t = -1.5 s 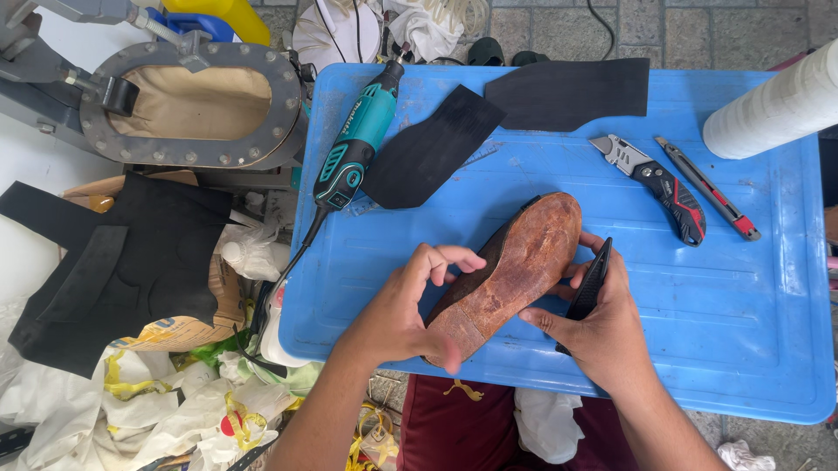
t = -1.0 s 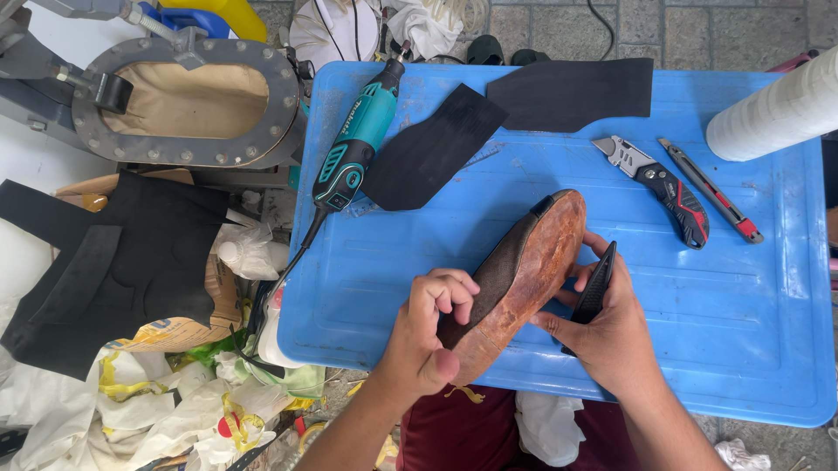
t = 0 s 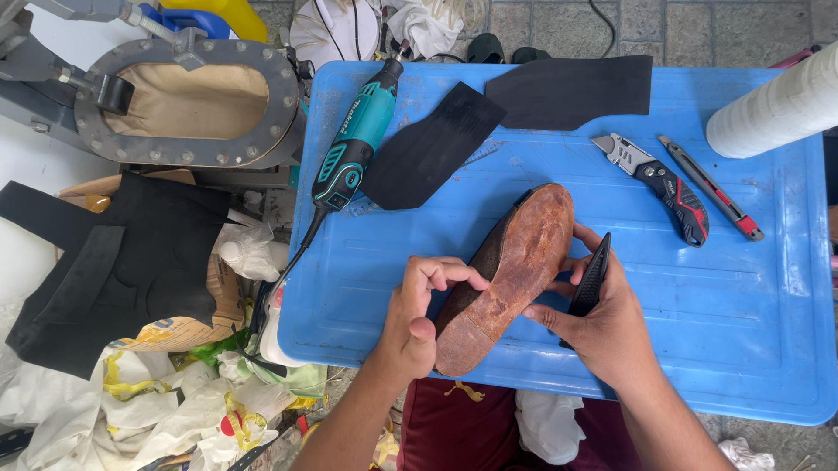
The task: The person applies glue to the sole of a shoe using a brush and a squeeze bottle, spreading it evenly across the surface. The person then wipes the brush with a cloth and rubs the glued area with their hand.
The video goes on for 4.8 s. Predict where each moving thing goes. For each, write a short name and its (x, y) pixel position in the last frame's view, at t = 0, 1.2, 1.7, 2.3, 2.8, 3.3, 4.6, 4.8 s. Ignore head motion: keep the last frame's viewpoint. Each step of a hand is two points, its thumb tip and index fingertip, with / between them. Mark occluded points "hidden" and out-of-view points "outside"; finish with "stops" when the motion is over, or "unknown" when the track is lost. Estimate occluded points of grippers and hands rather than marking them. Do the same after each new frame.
shoe with brown sole: (507, 277) (484, 256) (483, 260) (486, 257) (485, 256) (480, 250) (487, 243) (487, 243)
black glue brush: (591, 284) (673, 242) (615, 212) (651, 228) (634, 243) (616, 259) (778, 323) (767, 329)
white cloth: (550, 424) (550, 424) (550, 424) (550, 424) (550, 424) (550, 424) (611, 404) (666, 361)
left hand: (418, 331)/(443, 287) (447, 316)/(405, 247) (455, 321)/(406, 249) (456, 322)/(405, 242) (454, 318)/(400, 237) (452, 311)/(387, 224) (583, 368)/(560, 360) (653, 296)/(635, 286)
right hand: (528, 314)/(564, 236) (690, 236)/(677, 223) (616, 208)/(621, 197) (649, 220)/(654, 207) (558, 292)/(524, 223) (606, 255)/(600, 254) (827, 340)/(798, 314) (797, 339)/(787, 321)

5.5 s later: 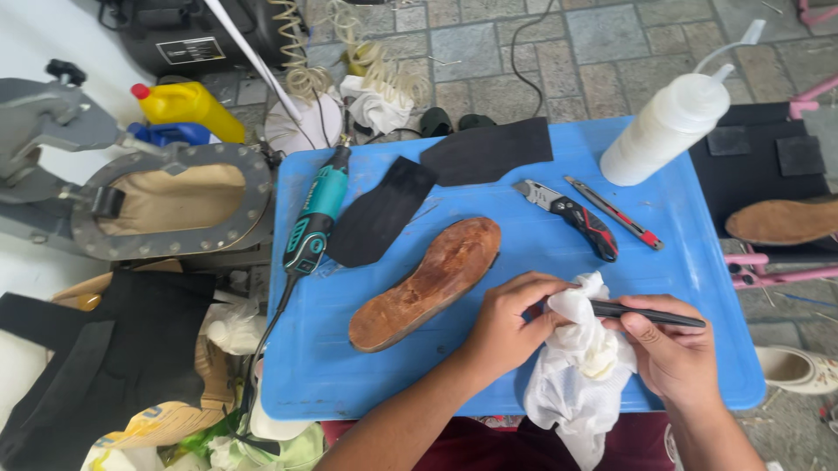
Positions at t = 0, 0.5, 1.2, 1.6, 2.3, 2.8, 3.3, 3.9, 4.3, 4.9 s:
shoe with brown sole: (428, 284) (428, 284) (428, 284) (428, 284) (428, 284) (428, 284) (430, 282) (453, 282) stops
black glue brush: (631, 311) (582, 298) (580, 305) (579, 305) (585, 301) (579, 279) (466, 351) (464, 345) (445, 357) (466, 320)
white cloth: (580, 369) (585, 366) (576, 386) (568, 386) (557, 370) outside (192, 432) stops
left hand: (565, 316)/(570, 290) (554, 308)/(543, 304) (569, 330)/(550, 330) (563, 338)/(533, 333) (562, 324)/(540, 298) (282, 450)/(270, 429) (414, 339)/(349, 281) (438, 338)/(382, 293) stops
right hand: (631, 320)/(626, 306) (585, 307)/(595, 289) (574, 311)/(567, 303) (589, 310)/(590, 298) (596, 309)/(606, 296) (567, 301)/(582, 272) (490, 352)/(454, 290) (485, 357)/(455, 291) (459, 368)/(434, 299) (473, 341)/(452, 276)

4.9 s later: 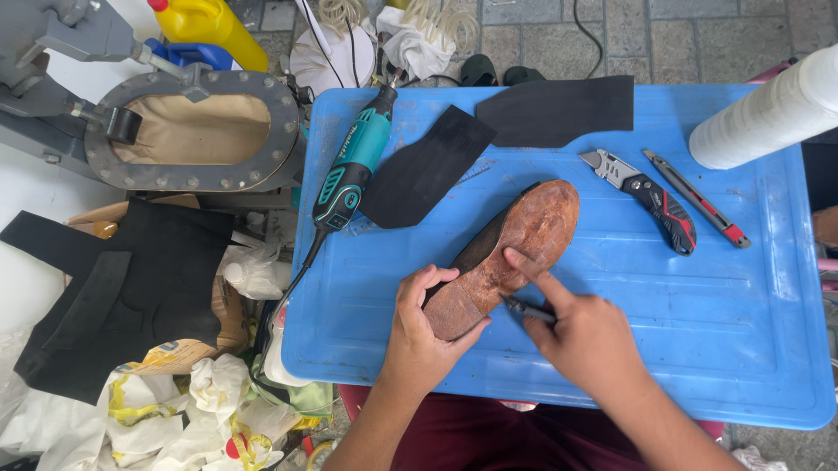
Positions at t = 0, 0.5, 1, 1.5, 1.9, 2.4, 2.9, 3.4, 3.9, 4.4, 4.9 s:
black glue brush: (534, 311) (522, 329) (531, 347) (564, 287) (557, 292) (634, 236) (661, 283) stops
right hand: (522, 329)/(509, 258) (504, 331)/(500, 266) (523, 342)/(512, 271) (547, 308)/(547, 244) (550, 309)/(509, 250) (628, 275)/(634, 210) (534, 314)/(537, 256) (503, 304)/(516, 239) (477, 326)/(488, 258) (476, 328)/(485, 261) (511, 299)/(517, 236)

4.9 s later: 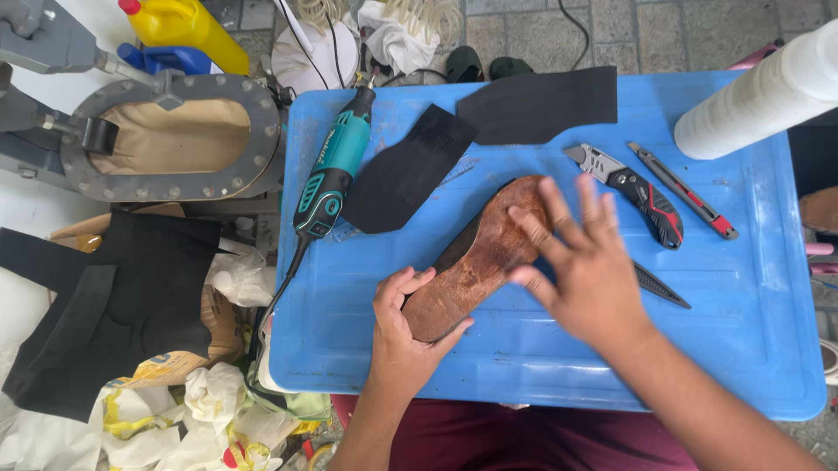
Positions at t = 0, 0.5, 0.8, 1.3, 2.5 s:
right hand: (498, 297)/(501, 232) (506, 278)/(521, 205) (494, 274)/(514, 201) (492, 267)/(515, 192) (554, 365)/(533, 345)

